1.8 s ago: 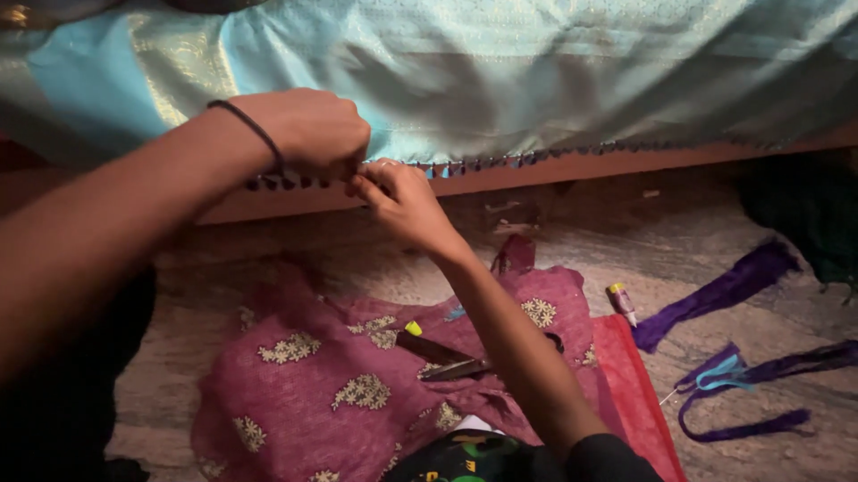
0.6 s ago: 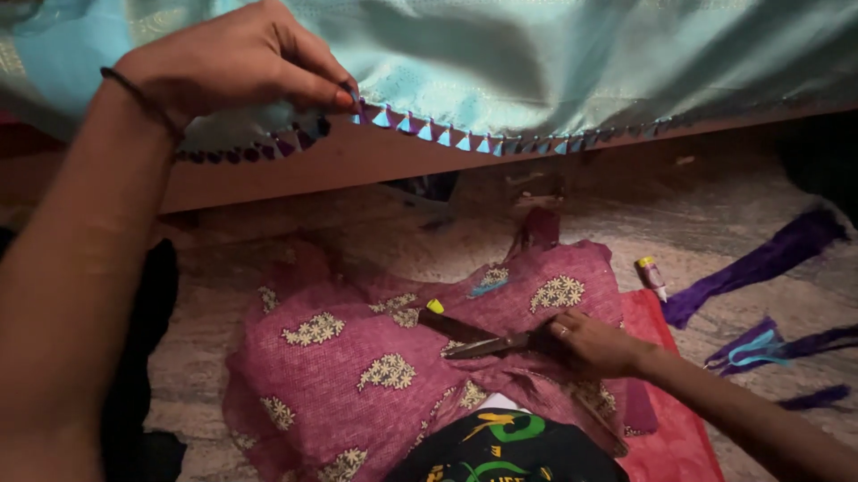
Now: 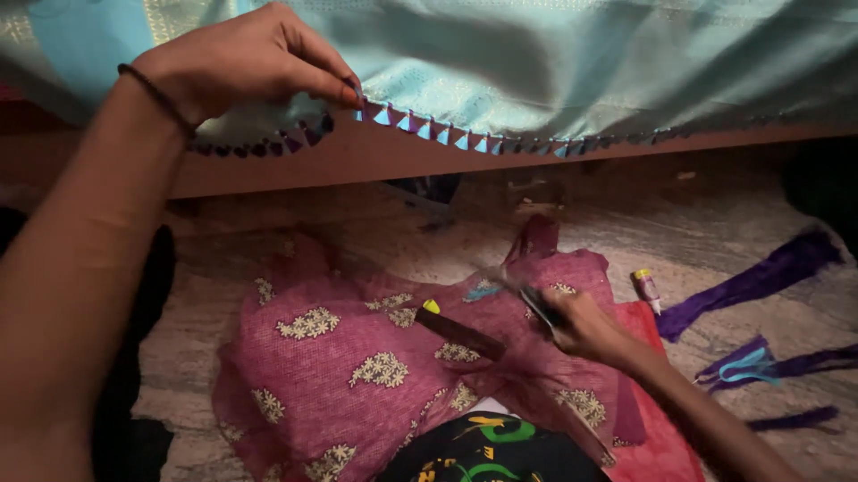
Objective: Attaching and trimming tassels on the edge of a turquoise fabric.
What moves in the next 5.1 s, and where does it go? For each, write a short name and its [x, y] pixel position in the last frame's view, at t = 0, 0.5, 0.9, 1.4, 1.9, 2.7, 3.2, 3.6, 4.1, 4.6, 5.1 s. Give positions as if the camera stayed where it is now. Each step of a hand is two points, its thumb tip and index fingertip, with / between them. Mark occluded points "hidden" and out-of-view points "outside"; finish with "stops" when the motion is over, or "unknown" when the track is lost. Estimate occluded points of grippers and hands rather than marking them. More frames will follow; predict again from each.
large metal scissors with black handles: [523, 293] [456, 197] [452, 191] [451, 190] [455, 195] [449, 194] [452, 197] [449, 193] [468, 209] [484, 250] [459, 332]
turquoise fabric with tasselled edge: [436, 67] [434, 62] [435, 61] [440, 57] [440, 53] [444, 52] [441, 53] [438, 53] [443, 58] [432, 75] [404, 85]
left hand: [348, 100]/[361, 97] [340, 90]/[355, 89] [346, 84]/[362, 81] [345, 81]/[359, 79] [343, 82]/[358, 76] [341, 85]/[356, 78] [344, 88]/[360, 83] [341, 88]/[357, 83] [354, 113]/[367, 109] [370, 205]/[348, 192] [357, 151]/[348, 138]
right hand: [541, 319]/[539, 314] [450, 267]/[481, 262] [442, 260]/[478, 261] [444, 260]/[471, 261] [441, 268]/[480, 271] [443, 263]/[472, 266] [442, 267]/[475, 272] [443, 261]/[474, 266] [451, 280]/[484, 274] [489, 322]/[512, 309] [484, 375]/[497, 356]

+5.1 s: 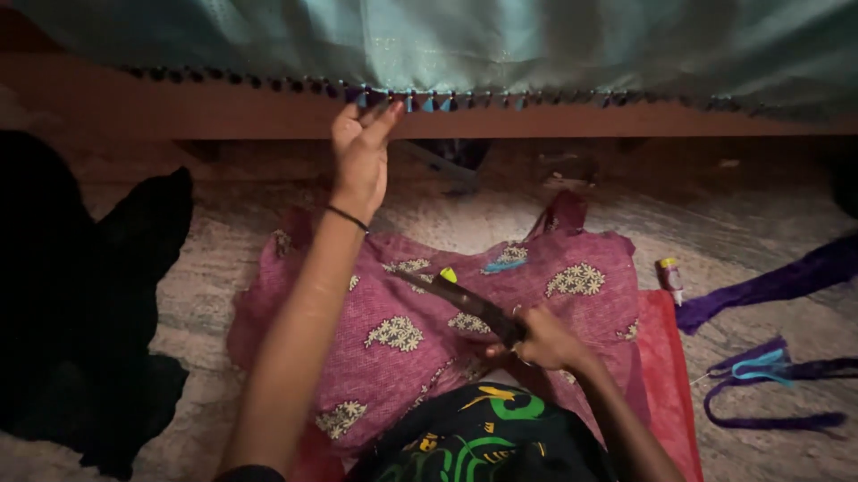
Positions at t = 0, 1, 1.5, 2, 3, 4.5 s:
large metal scissors with black handles: [476, 305] [478, 351] [475, 365] stops
turquoise fabric with tasselled edge: [445, 46] [442, 46] [445, 44] [441, 36] [451, 41] [480, 59]
left hand: [391, 110]/[383, 96] [353, 107]/[350, 99] [348, 107]/[357, 100] [392, 122]/[368, 102] [316, 132]/[361, 91] [399, 107]/[449, 108]
right hand: [494, 352]/[509, 335] [516, 387]/[515, 368] [517, 355]/[499, 350] [574, 124]/[534, 111] [605, 119]/[583, 111] [679, 139]/[654, 129]

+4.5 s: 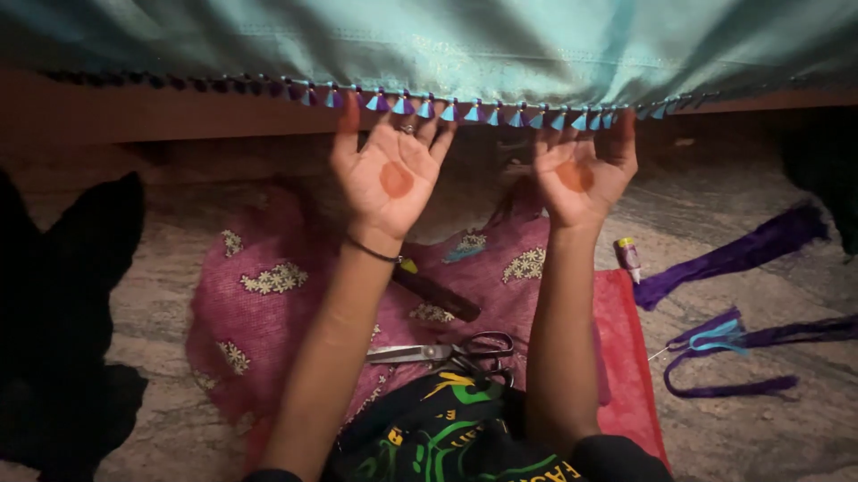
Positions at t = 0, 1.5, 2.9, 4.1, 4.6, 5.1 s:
turquoise fabric with tasselled edge: [432, 50] [433, 50] [457, 57] [444, 55] [457, 44] [457, 45]
left hand: [343, 102]/[395, 100] [393, 127]/[399, 118] [232, 146]/[299, 118] [427, 130]/[433, 155] [329, 140]/[410, 105] [320, 130]/[385, 99]
right hand: [632, 118]/[607, 110] [622, 120]/[601, 117] [704, 122]/[686, 112] [730, 117]/[711, 111] [737, 126]/[715, 110] [757, 133]/[737, 115]

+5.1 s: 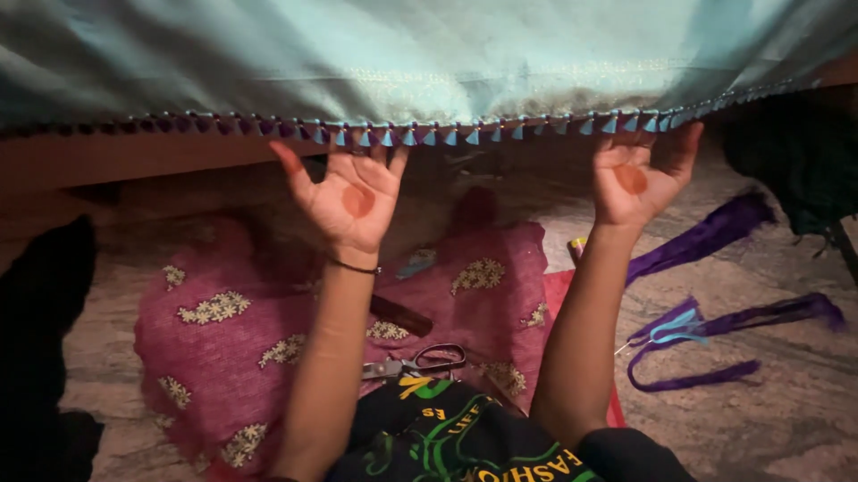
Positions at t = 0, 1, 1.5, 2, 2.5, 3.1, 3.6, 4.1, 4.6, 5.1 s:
turquoise fabric with tasselled edge: [405, 62] [407, 69] [410, 67] [412, 67] [421, 69] [444, 64] [454, 59] [449, 59] [457, 61] [456, 63]
left hand: [272, 153]/[336, 118] [376, 144]/[370, 163] [360, 150]/[365, 142] [290, 147]/[325, 135] [267, 159]/[317, 135] [322, 152]/[387, 128] [344, 155]/[425, 119] [390, 138]/[468, 109] [414, 135]/[487, 115] [440, 130]/[488, 144]
right hand: [701, 129]/[682, 113] [694, 122]/[681, 110] [698, 126]/[677, 107] [698, 126]/[683, 113] [693, 129]/[675, 119] [752, 134]/[720, 120] [798, 162]/[747, 126] [837, 175]/[778, 138] outside/[826, 122] outside/[838, 150]

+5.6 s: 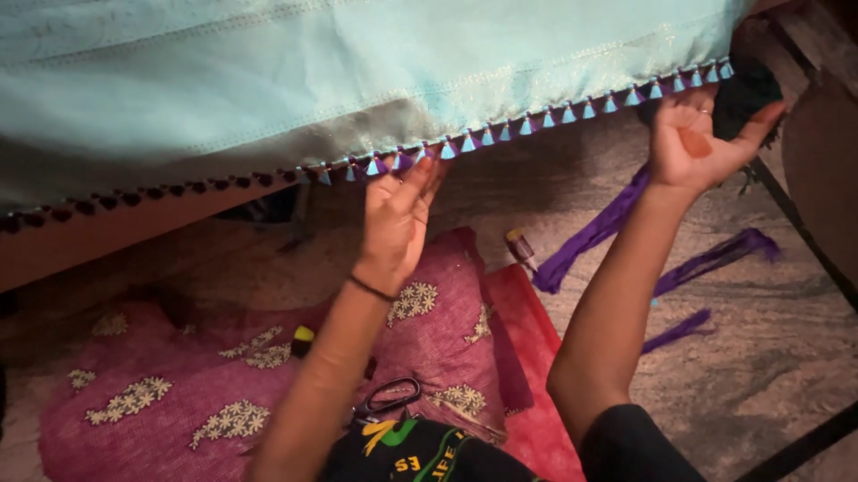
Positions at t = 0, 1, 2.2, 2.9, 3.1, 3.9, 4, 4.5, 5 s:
large metal scissors with black handles: [359, 411] [359, 411] [300, 414] [456, 335] [511, 257] [482, 188] [481, 188] [480, 187] [488, 193]
turquoise fabric with tasselled edge: [338, 79] [300, 91] [293, 93] [305, 86] [305, 84] [281, 98] [282, 97] stops
left hand: [423, 165]/[423, 159] [420, 177]/[417, 159] [317, 166]/[351, 138] [311, 141]/[340, 122] [299, 134]/[346, 106] [273, 154]/[351, 122] [275, 155]/[347, 126] [281, 157]/[354, 131] [280, 155]/[345, 135]
right hand: [782, 109]/[737, 109] [501, 174]/[475, 169] [373, 395]/[360, 380] [520, 353]/[504, 335] [529, 293]/[541, 284] [553, 237]/[551, 221] [547, 238]/[552, 222] [541, 236]/[559, 221] [551, 244]/[564, 224]

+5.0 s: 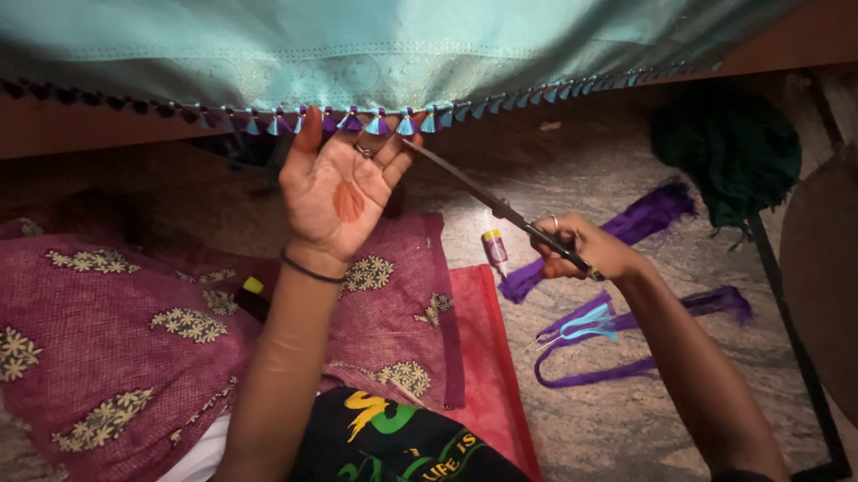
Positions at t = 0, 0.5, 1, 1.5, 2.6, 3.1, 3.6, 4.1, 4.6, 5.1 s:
large metal scissors with black handles: [501, 208] [497, 199] [493, 196] [508, 204] [509, 190] [518, 195] [514, 183] [510, 182] [519, 190] [533, 180]
turquoise fabric with tasselled edge: [328, 54] [327, 56] [330, 58] [332, 60] [337, 59] [335, 60] [339, 60] [340, 58] [341, 56] [353, 55]
left hand: [302, 112]/[375, 111] [300, 121]/[371, 114] [304, 122]/[372, 112] [304, 119]/[376, 111] [311, 118]/[377, 111] [310, 118]/[378, 111] [312, 123]/[379, 115] [313, 125]/[383, 114] [315, 123]/[378, 119] [328, 128]/[387, 119]
right hand: [539, 272]/[555, 255] [537, 261]/[546, 246] [526, 257]/[546, 244] [546, 264]/[556, 252] [549, 251]/[571, 235] [566, 261]/[579, 240] [556, 247]/[573, 225] [551, 241]/[573, 225] [563, 252]/[578, 232] [575, 237]/[593, 216]

